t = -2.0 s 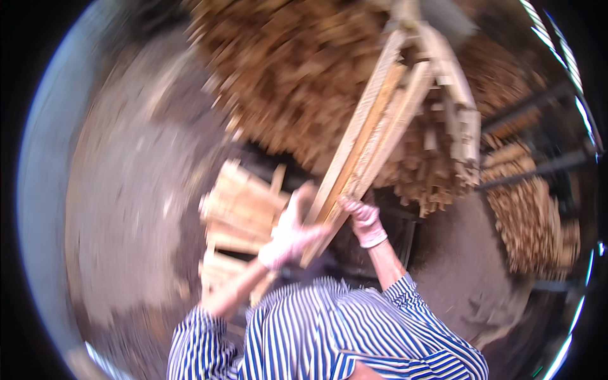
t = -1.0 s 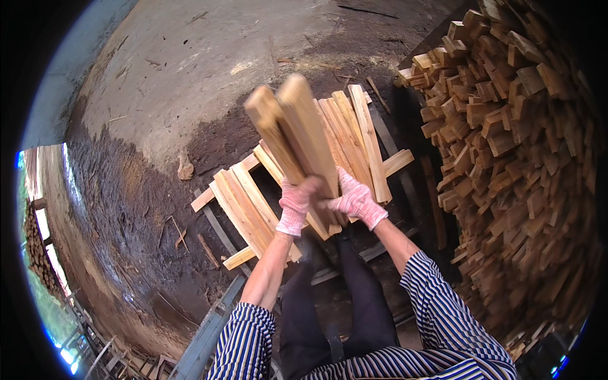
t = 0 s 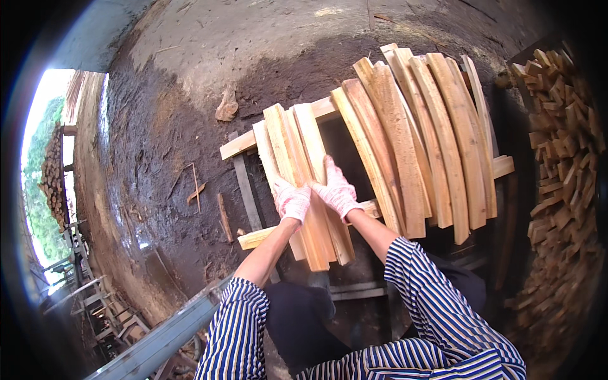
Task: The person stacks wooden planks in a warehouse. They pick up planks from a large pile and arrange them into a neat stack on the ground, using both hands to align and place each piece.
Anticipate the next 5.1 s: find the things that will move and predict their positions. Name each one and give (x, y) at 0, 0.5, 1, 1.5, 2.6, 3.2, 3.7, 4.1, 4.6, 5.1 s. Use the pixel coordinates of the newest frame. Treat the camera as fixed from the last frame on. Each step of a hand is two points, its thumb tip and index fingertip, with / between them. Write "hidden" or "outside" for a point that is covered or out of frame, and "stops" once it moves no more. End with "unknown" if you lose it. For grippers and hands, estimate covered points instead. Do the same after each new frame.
pale orange wooden plank: (298, 185) (241, 195) (248, 209) (250, 206) (243, 201) stops
knotty yellow wooden plank: hidden (290, 185) (290, 185) (298, 182) (263, 189) stops
knotty tan wooden plank: hidden (304, 188) (300, 189) (315, 182) (334, 180) (271, 193) (275, 187) stops
pale cream wooden plank: (323, 180) (324, 210) (253, 253) (253, 253) (253, 253) (253, 253) (356, 187) (340, 184) (288, 179) (288, 179)
reddish brown wooden plank: hidden hidden hidden hidden hidden hidden (360, 192) (360, 192) (360, 172) (350, 158)
left hand: (311, 183)/(274, 174) (257, 182)/(236, 170) (261, 188)/(244, 184) (270, 184)/(251, 178) (250, 179)/(241, 171) (246, 180)/(240, 169) (252, 174)/(247, 165) (249, 177)/(246, 168) (247, 179)/(241, 171) (246, 179)/(239, 170)
right hand: (310, 185)/(331, 155) (341, 164)/(364, 138) (294, 196)/(309, 161) (281, 195)/(289, 166) (339, 168)/(347, 139) (272, 183)/(281, 156) (377, 161)/(374, 140) (347, 181)/(352, 149) (364, 156)/(365, 137) (358, 165)/(350, 144)

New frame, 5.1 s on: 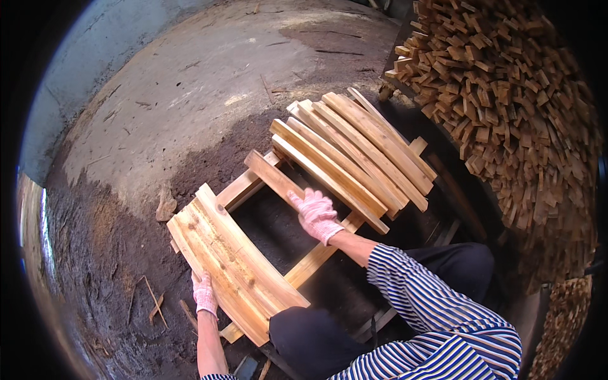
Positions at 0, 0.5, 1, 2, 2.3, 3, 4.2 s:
reddish brown wooden plank: (299, 198) (294, 207) (261, 239) stops
yellow wooden plank: (331, 180) (331, 180) (328, 164) (274, 229) stops
rough pale wooden plank: hidden hidden hidden (352, 152) (346, 158) (338, 153) (286, 220)
right hand: (308, 207)/(293, 193) (294, 210)/(284, 189) (323, 166)/(314, 158) (348, 161)/(358, 130) (348, 172)/(348, 149) (336, 168)/(337, 145) (346, 202)/(347, 177)

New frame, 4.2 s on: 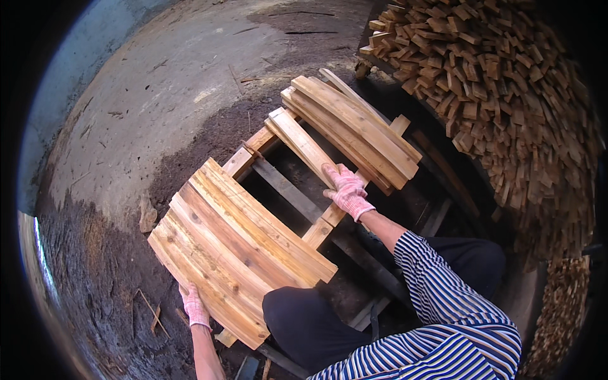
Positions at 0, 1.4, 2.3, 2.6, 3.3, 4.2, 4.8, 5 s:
pale wooden plank: (315, 160) (267, 198) (274, 205) stops
light orange wooden plank: hidden hidden hidden hidden hidden (373, 106) (294, 184) (294, 184)
brown wooden plank: hidden hidden hidden hidden hidden hidden (327, 149) (346, 137)
left hand: (191, 283)/(182, 279) (192, 268)/(196, 258) (201, 279)/(201, 279) (210, 273)/(210, 272) (201, 285)/(186, 289) (247, 258)/(205, 255) (247, 262)/(204, 262) (255, 250)/(211, 247)
right hand: (327, 192)/(326, 165) (282, 191)/(287, 192) (346, 273)/(331, 265) (348, 303)/(329, 297) (326, 160)/(330, 127) (362, 135)/(358, 113) (301, 169)/(302, 144) (347, 136)/(341, 120)

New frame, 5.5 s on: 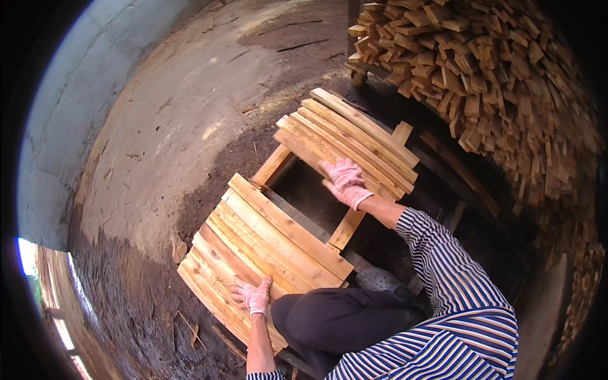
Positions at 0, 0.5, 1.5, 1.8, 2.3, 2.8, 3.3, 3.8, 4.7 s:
brown wooden plank: (334, 171) (335, 169) (303, 207) stops
knotty orange wooden plank: hidden (344, 161) (344, 161) (359, 150) (353, 148) (327, 167) (310, 196) stops
golden wooden plank: hidden hidden hidden hidden hidden (359, 149) (364, 145) (360, 132) (315, 191)
narrow pale wooden plank: (367, 124) (367, 124) (367, 124) (367, 124) (367, 124) (367, 124) (367, 124) (367, 124) (351, 110)
right hand: (325, 182)/(323, 164) (333, 169)/(322, 155) (293, 199)/(296, 182) (337, 156)/(336, 143) (343, 149)/(334, 135) (324, 179)/(321, 155) (357, 141)/(354, 131) (360, 143)/(349, 126) (347, 136)/(345, 118)

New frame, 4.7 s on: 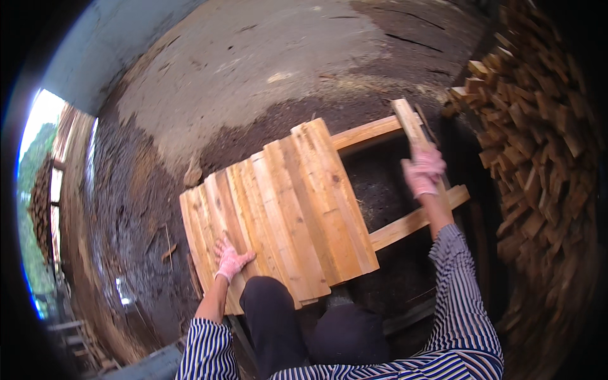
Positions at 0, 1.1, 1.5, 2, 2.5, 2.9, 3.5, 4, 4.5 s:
left hand: (257, 254)/(222, 233) (285, 212)/(262, 179) (245, 166)/(241, 131) unknown
right hand: (405, 163)/(414, 144) (301, 156)/(324, 141) outside/(470, 3) unknown

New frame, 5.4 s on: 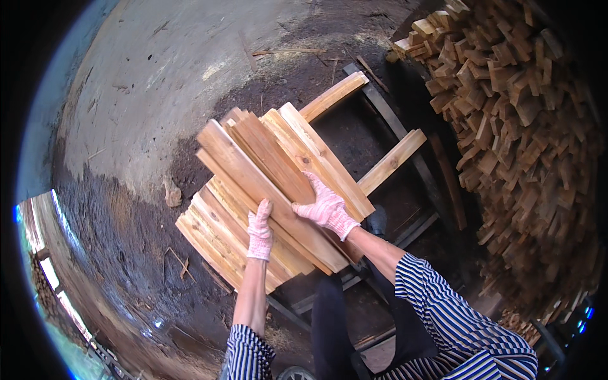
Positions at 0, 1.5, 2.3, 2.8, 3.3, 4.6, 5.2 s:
bundle of reddish wooden planks: (275, 195) (298, 180) (293, 184) (323, 167) (333, 156) (486, 220) (486, 220)
left hand: (266, 205)/(266, 197) (265, 202)/(262, 204) (263, 202)/(265, 201) (309, 168)/(314, 178) (310, 153)/(317, 159) unknown
right hand: (293, 207)/(307, 173) (312, 180)/(305, 155) (293, 201)/(288, 176) (342, 178)/(332, 151) (340, 162)/(340, 137) (528, 299)/(547, 264) unknown

